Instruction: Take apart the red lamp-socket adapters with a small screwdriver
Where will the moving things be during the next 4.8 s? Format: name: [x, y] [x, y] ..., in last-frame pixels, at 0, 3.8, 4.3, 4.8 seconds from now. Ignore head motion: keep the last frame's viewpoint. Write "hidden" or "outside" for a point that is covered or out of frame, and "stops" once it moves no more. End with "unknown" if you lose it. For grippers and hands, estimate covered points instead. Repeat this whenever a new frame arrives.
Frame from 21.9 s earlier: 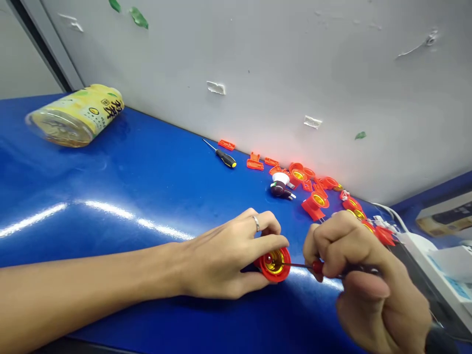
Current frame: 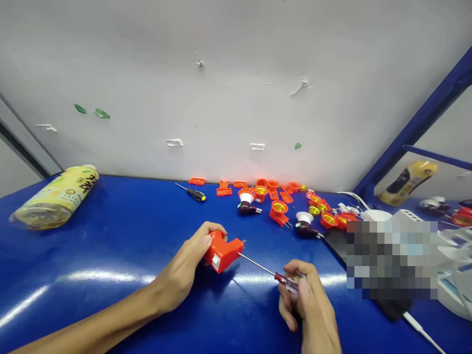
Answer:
red lamp-socket adapter: [222, 252] hidden [252, 216] [252, 216]
red-handled screwdriver: [277, 276] hidden hidden [394, 281]

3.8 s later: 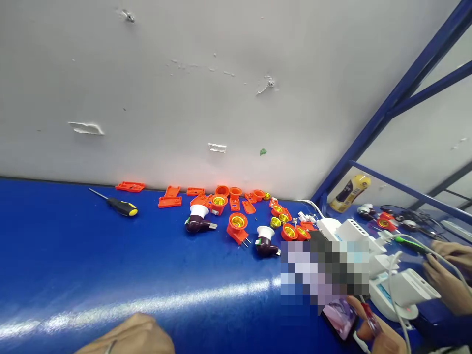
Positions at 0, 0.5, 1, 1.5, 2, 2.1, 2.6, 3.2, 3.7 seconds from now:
red-handled screwdriver: hidden hidden [352, 310] [360, 312] [317, 320] [262, 311] [201, 340] [208, 327] [218, 325]
red lamp-socket adapter: [237, 228] [237, 228] [237, 228] [244, 249] [205, 341] [207, 344] [208, 350] stops

